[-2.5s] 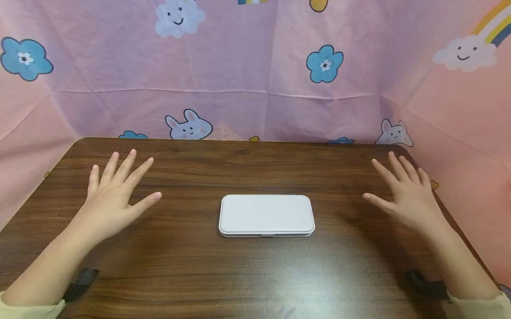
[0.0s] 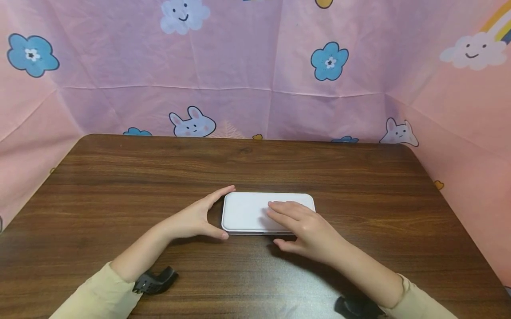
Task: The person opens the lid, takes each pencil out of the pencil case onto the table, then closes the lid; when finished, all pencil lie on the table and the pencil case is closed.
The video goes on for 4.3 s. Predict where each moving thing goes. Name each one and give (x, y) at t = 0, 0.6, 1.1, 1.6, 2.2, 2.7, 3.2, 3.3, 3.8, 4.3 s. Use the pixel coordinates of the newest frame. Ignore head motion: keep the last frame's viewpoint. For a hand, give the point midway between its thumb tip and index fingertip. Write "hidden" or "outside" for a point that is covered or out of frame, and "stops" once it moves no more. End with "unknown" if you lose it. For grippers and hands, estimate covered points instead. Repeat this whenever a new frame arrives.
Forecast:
left hand: (224, 210) (228, 210) (229, 211) (229, 212) (229, 214) (230, 214) stops

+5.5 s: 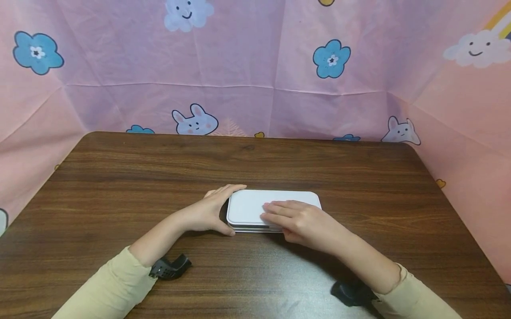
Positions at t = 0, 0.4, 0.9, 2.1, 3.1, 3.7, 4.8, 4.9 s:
white pencil case: (275, 210) (274, 210) (274, 210) (275, 211) (277, 208) (279, 207) (279, 198) (280, 197)
left hand: (233, 208) (233, 208) (232, 208) (231, 208) (231, 205) (232, 204) (228, 197) (228, 196)
right hand: (264, 222) (277, 224) (289, 224) (296, 216) (299, 196) (299, 190) (298, 168) (298, 167)

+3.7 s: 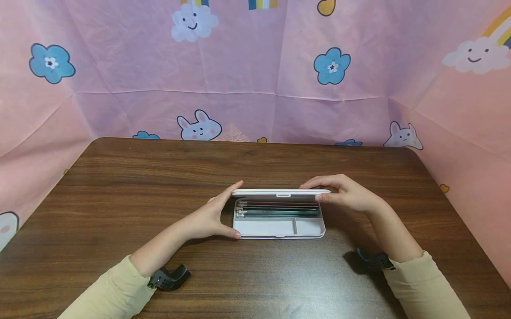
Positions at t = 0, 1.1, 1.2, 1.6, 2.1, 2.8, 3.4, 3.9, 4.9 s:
white pencil case: (280, 211) (281, 201) (281, 201) stops
right hand: (300, 194) (299, 172) (299, 171) (297, 170) (296, 168) (304, 169) (307, 191) (305, 207) (299, 211)

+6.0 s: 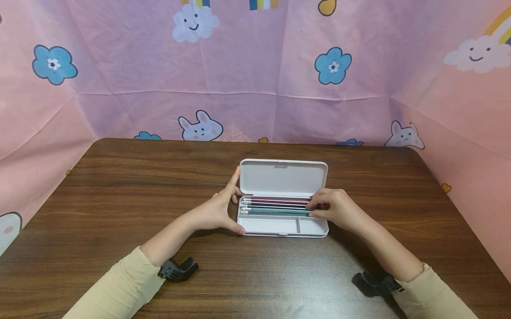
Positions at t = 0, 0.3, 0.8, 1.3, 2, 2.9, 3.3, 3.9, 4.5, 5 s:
green pencil: (282, 211) (282, 210) (282, 209) (283, 209) (303, 207) (339, 208) (352, 205) (368, 206) stops
right hand: (299, 213) (299, 213) (300, 212) (301, 210) (321, 207) (357, 211) (369, 209) (385, 209) stops

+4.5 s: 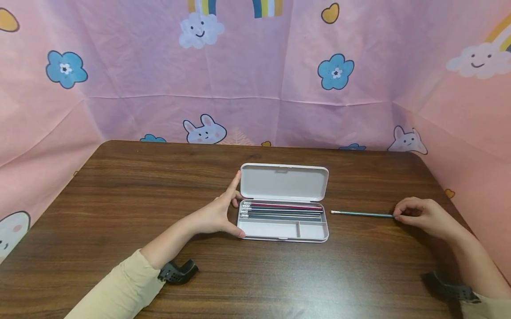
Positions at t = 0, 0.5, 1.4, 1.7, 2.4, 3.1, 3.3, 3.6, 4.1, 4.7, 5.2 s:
right hand: (387, 216) (387, 215) (385, 208) (374, 206) (330, 208) (304, 211) (303, 213) (302, 215) (301, 215) (303, 211) (312, 207)

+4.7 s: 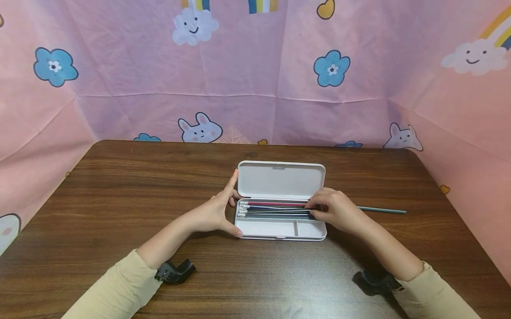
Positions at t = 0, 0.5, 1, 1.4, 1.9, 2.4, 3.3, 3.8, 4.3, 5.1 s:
dark striped pencil: (280, 210) (287, 207) (303, 207) (320, 208) (344, 209) (363, 210) (370, 212) stops
right hand: (300, 210) (309, 206) (321, 208) (336, 210) (359, 214) (381, 214) (388, 216) (388, 213) (382, 208) (339, 210)

